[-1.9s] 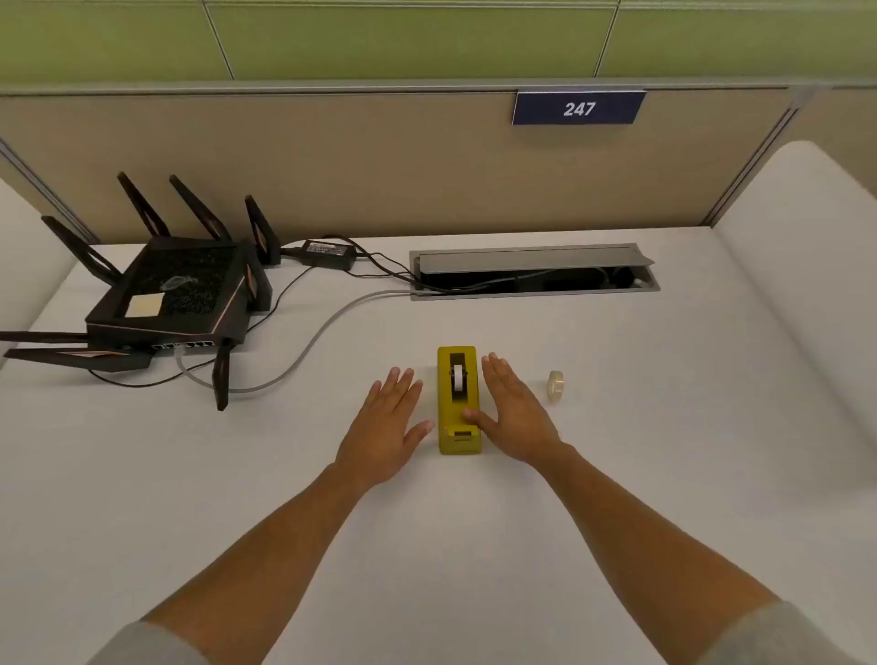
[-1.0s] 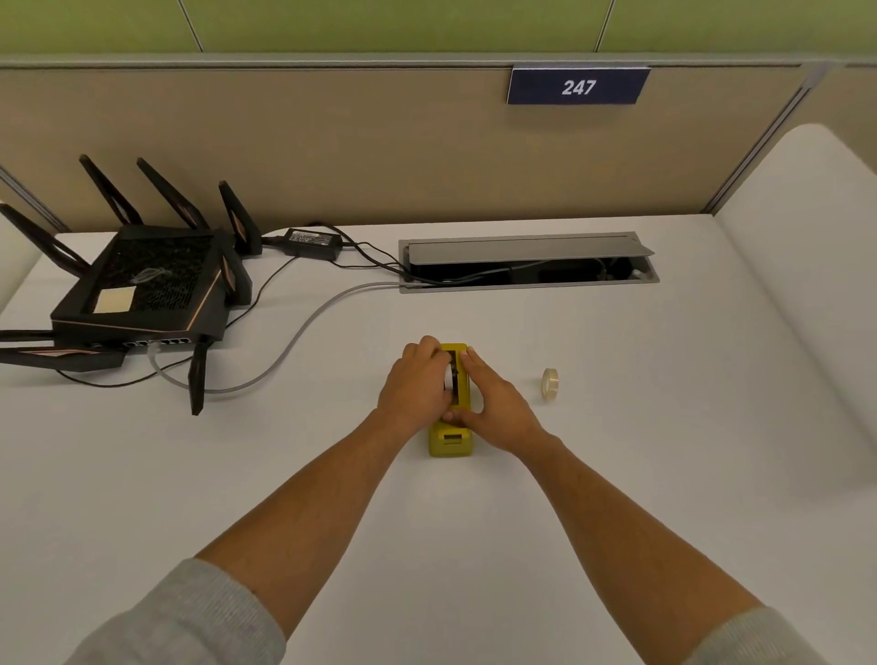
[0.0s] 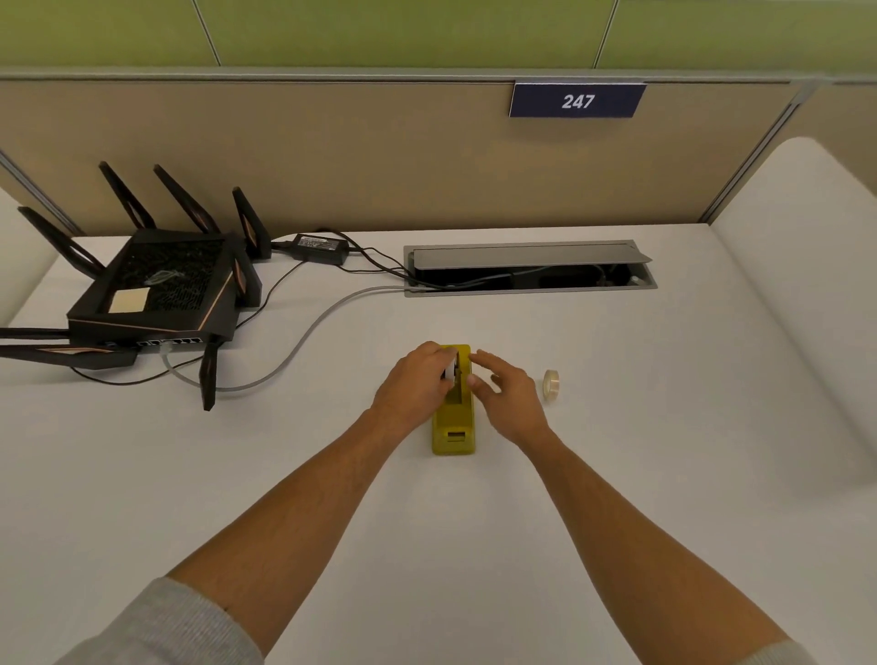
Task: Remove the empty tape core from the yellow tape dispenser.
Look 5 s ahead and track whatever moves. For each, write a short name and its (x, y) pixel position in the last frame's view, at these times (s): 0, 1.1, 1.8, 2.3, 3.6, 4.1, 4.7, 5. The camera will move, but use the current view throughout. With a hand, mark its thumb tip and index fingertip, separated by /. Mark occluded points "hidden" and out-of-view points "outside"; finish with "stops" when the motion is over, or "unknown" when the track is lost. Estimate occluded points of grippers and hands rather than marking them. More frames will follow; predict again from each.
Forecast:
empty white tape core: (449, 369) (437, 393) (439, 398) (443, 399) (438, 389) (436, 391) (393, 395) (384, 420)
left hand: (452, 374)/(455, 347) (443, 406)/(443, 369) (449, 419)/(444, 381) (447, 423)/(447, 381) (441, 398)/(445, 377) (441, 409)/(436, 384) (406, 410)/(395, 375) (399, 433)/(385, 401)
right hand: (471, 375)/(470, 353) (450, 400)/(447, 381) (456, 406)/(449, 388) (454, 404)/(446, 392) (445, 392)/(440, 377) (446, 397)/(442, 382) (453, 397)/(452, 382) (454, 400)/(451, 383)

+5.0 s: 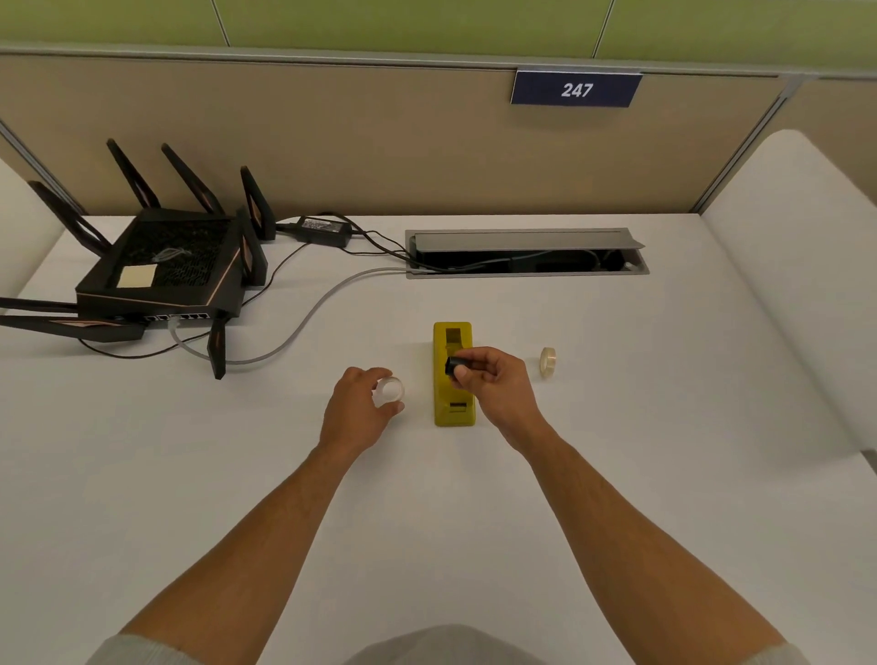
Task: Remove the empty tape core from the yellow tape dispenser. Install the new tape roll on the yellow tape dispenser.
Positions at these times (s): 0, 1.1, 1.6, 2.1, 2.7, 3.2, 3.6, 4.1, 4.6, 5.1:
clear tape roll: (547, 362) (547, 362) (547, 363) (547, 364) (519, 351) (469, 356) (465, 357) (462, 358) (457, 353) (453, 350)
left hand: (403, 404)/(389, 374) (462, 379)/(465, 348) (456, 375)/(460, 351) (455, 379)/(458, 353) (455, 371)/(457, 345) (456, 367)/(454, 341) (455, 365)/(452, 340) (448, 365)/(451, 341) (447, 358)/(452, 340) (446, 353)/(449, 342)
right hand: (457, 370)/(455, 355) (467, 374)/(466, 358) (544, 342)/(541, 342) (552, 350)/(564, 371) (515, 349)/(519, 362) (463, 356)/(468, 361) (469, 349)/(467, 359) (471, 362)/(465, 357) (465, 357)/(462, 343) (462, 357)/(459, 340)

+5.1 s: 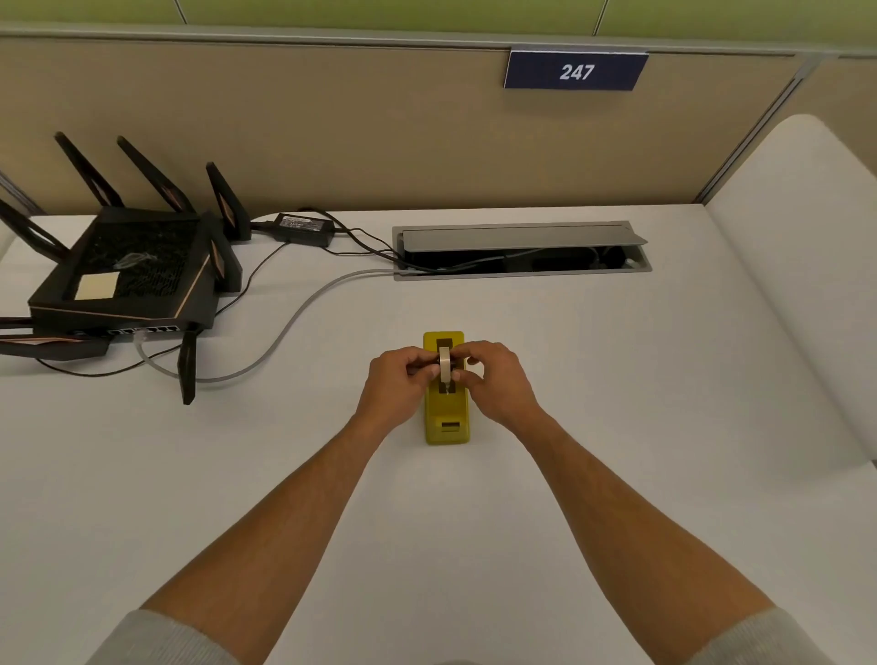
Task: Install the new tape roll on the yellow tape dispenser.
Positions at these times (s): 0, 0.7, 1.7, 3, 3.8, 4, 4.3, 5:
left hand: (437, 368)/(440, 356) (438, 366)/(436, 347) (442, 379)/(439, 341) (436, 390)/(431, 343) stops
right hand: (454, 372)/(450, 352) (457, 366)/(452, 349) (462, 379)/(449, 350) (455, 394)/(452, 390) (459, 426)/(458, 426) (461, 432)/(460, 431) (460, 453)/(460, 451) (454, 453)/(453, 448)

